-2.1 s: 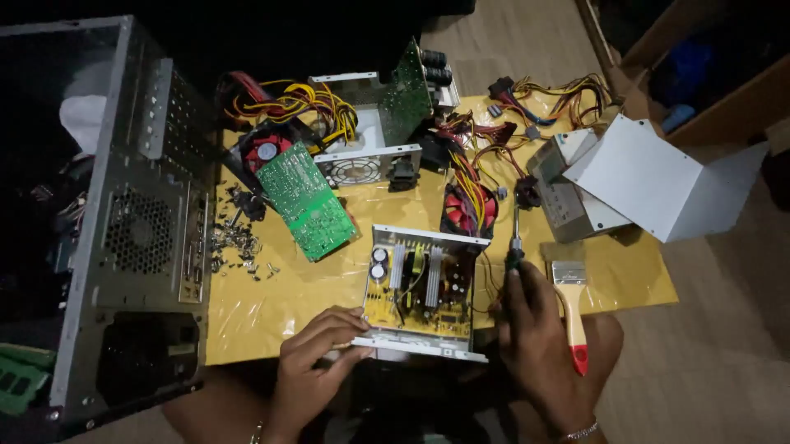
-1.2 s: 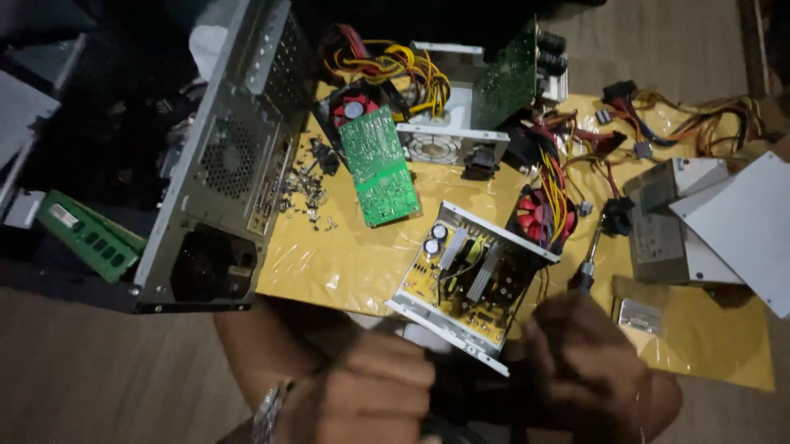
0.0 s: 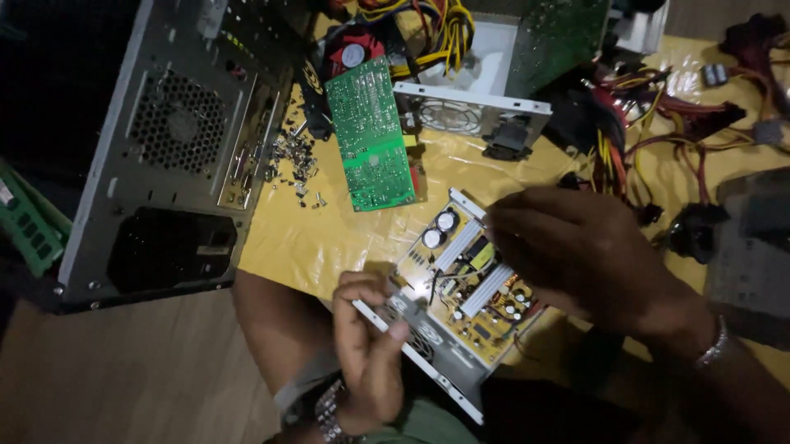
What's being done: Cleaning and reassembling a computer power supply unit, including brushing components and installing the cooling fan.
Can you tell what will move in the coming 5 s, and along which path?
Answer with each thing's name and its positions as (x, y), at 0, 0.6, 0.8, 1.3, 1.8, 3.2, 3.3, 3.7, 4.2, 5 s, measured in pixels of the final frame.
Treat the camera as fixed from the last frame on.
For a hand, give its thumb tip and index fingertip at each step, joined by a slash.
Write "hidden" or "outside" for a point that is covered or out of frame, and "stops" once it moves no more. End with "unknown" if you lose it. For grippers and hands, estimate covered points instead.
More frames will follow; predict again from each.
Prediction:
open power supply with yellow circuit board: (467, 296) (434, 296) (431, 296) (477, 292) (465, 285) (463, 300) (459, 310) (422, 332) (422, 316) (470, 288)
wooden paintbrush with red tip: outside outside outside outside outside (470, 436) (471, 440) (434, 248) (424, 244) (433, 407)
left hand: (406, 334)/(384, 300) (382, 318)/(366, 270) (413, 363)/(331, 265) (430, 370)/(366, 241) (422, 339)/(369, 234) (410, 373)/(373, 240) (409, 382)/(372, 248) (427, 376)/(373, 254) (423, 355)/(381, 235) (439, 352)/(376, 249)
right hand: (502, 247)/(493, 219) (510, 258)/(520, 248) (504, 256)/(514, 255) (579, 278)/(598, 302) (671, 318)/(672, 317) (452, 424)/(464, 441) (439, 435)/(441, 437) (452, 295)/(456, 205) (423, 282)/(454, 233) (391, 405)/(416, 409)

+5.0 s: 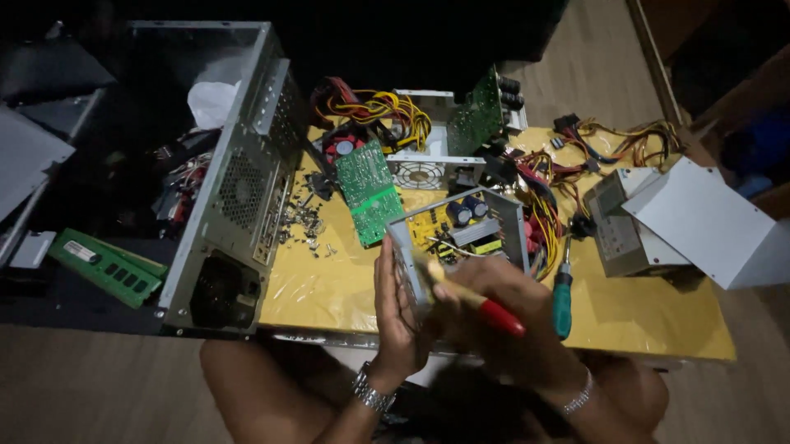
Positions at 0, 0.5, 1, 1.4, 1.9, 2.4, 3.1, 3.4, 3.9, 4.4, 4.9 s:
wooden paintbrush with red tip: (463, 294) (453, 276) (446, 291) (468, 265) (466, 298) (526, 307) (467, 336) (510, 319) (519, 305) (494, 321) (494, 321)
left hand: (448, 296)/(390, 237) (439, 314)/(387, 240) (433, 296)/(387, 237) (434, 311)/(387, 240) (435, 295)/(383, 239) (437, 312)/(389, 241) (428, 288)/(378, 237) (441, 299)/(370, 241) (447, 304)/(377, 244) stops
right hand: (438, 303)/(453, 300) (438, 289)/(442, 262) (442, 307)/(438, 284) (449, 270)/(459, 267) (441, 303)/(453, 300) (507, 302)/(519, 291) (460, 344)/(464, 322) (514, 325)/(509, 323) (500, 296)/(513, 306) (478, 312)/(485, 315) (479, 318)/(479, 307)

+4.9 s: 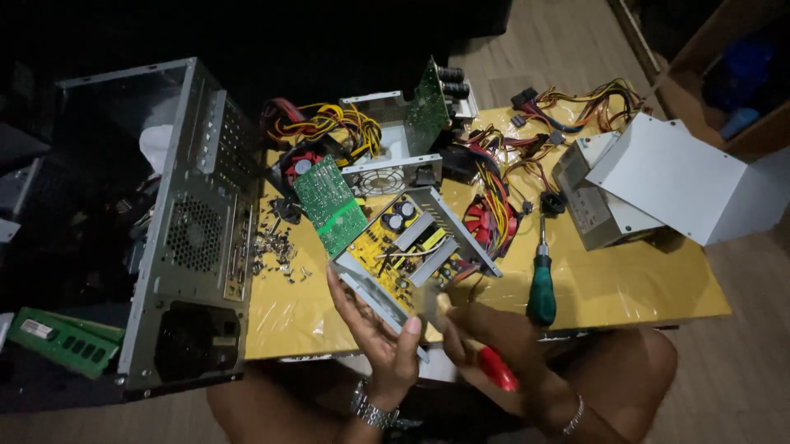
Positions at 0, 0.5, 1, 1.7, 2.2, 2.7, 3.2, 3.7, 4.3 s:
wooden paintbrush with red tip: (463, 333) (455, 339) (475, 338) (489, 327) (493, 327) (487, 317) (495, 312) (487, 303) (485, 331)
left hand: (411, 322)/(334, 273) (415, 324)/(336, 275) (413, 324)/(333, 272) (418, 327)/(339, 277) (421, 328)/(339, 280) (418, 330)/(338, 279) (414, 321)/(331, 270) (426, 331)/(344, 284) (448, 339)/(346, 283)
right hand: (448, 333)/(445, 322) (445, 342)/(454, 346) (450, 335)/(451, 307) (472, 310)/(475, 310) (474, 294)/(483, 289) (461, 313)/(464, 304) (473, 289)/(490, 284) (452, 290)/(460, 271) (470, 297)/(458, 290)

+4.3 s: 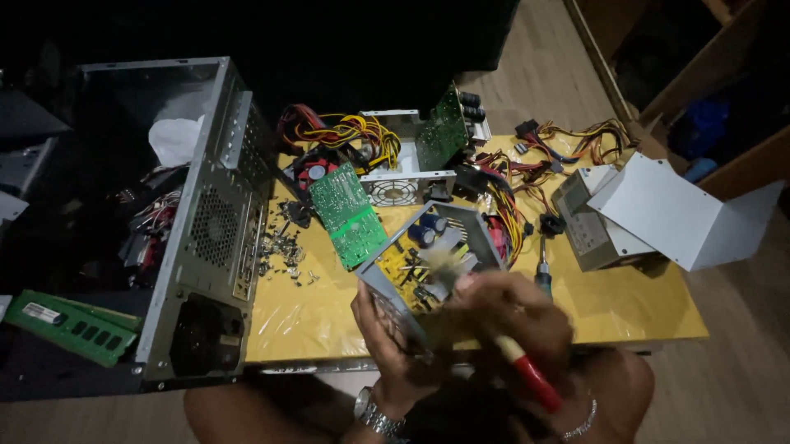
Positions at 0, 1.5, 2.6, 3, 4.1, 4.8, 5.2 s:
open power supply with yellow circuit board: (428, 265) (427, 274) (435, 275) (435, 277) (438, 296) (451, 285) (452, 278)
wooden paintbrush with red tip: (494, 331) (452, 329) (578, 324) (549, 391) (582, 295) (597, 272) (627, 282)
left hand: (455, 339)/(363, 280) (458, 370)/(364, 291) (442, 331)/(349, 292) (448, 355)/(342, 314) (424, 366)/(395, 346) (436, 353)/(394, 319) (430, 345)/(409, 326)
right hand: (482, 297)/(468, 292) (426, 338)/(418, 307) (546, 310)/(540, 294) (506, 357)/(507, 337) (567, 291)/(570, 272) (612, 265)/(611, 264) (558, 267)/(555, 253)

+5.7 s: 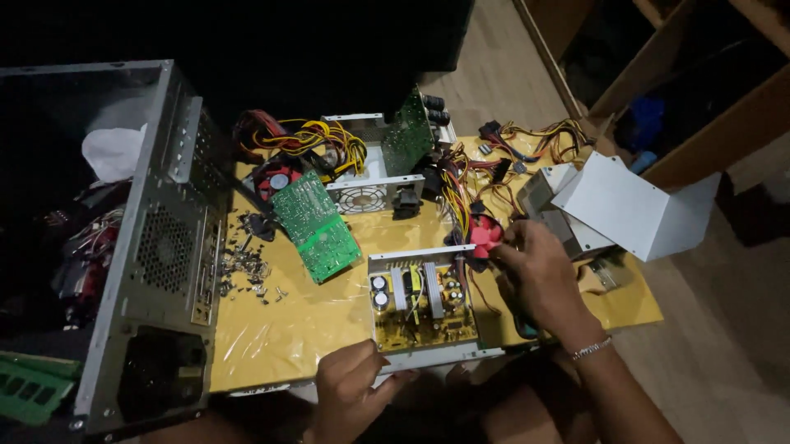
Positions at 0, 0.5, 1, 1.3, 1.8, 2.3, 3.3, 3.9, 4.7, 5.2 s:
wooden paintbrush with red tip: (592, 281) (592, 281) (592, 281) (592, 281) (592, 281) (592, 281) (592, 281) (639, 327) (554, 381) (546, 366)
red cooling fan with plain red hub: (483, 236) (521, 277) (462, 298) (453, 302) (449, 297) (438, 290) (437, 291) (434, 308) (435, 311) (434, 325)
left hand: (410, 372)/(400, 362) (384, 353)/(384, 356) (459, 318)/(439, 280) (466, 339)/(421, 256) (482, 350)/(443, 268) (465, 340)/(432, 258) (472, 340)/(419, 266) (473, 361)/(421, 272) (461, 354)/(425, 282) (465, 343)/(420, 285)
right hand: (502, 268)/(497, 250) (531, 319)/(533, 302) (515, 330)/(539, 305) (474, 350)/(486, 291) (483, 372)/(530, 352) (462, 347)/(471, 287) (556, 321)/(554, 282) (630, 327)/(641, 321) (486, 371)/(461, 345) (474, 406)/(442, 338)

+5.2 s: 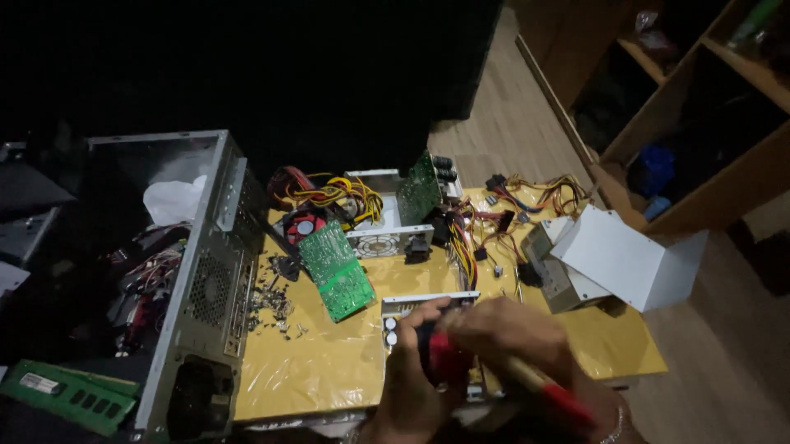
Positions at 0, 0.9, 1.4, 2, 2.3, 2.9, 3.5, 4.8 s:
wooden paintbrush with red tip: (525, 374) (514, 351) (510, 352) (493, 342) (499, 294) (505, 303) (525, 302) (570, 277)
red cooling fan with plain red hub: (446, 352) (443, 344) (437, 330) (429, 322) (432, 319) (431, 307) stops
left hand: (471, 367)/(431, 312) (470, 360)/(428, 308) (465, 365)/(431, 299) (458, 362)/(422, 294) (464, 351)/(423, 287) (460, 347)/(426, 268) (454, 348)/(425, 273) (458, 344)/(419, 279)
right hand: (470, 409)/(445, 352) (463, 341)/(460, 327) (465, 362)/(461, 342) (451, 358)/(441, 348) (461, 315)/(449, 304) (453, 313)/(447, 312) (458, 300)/(455, 288) (524, 277)/(507, 264)

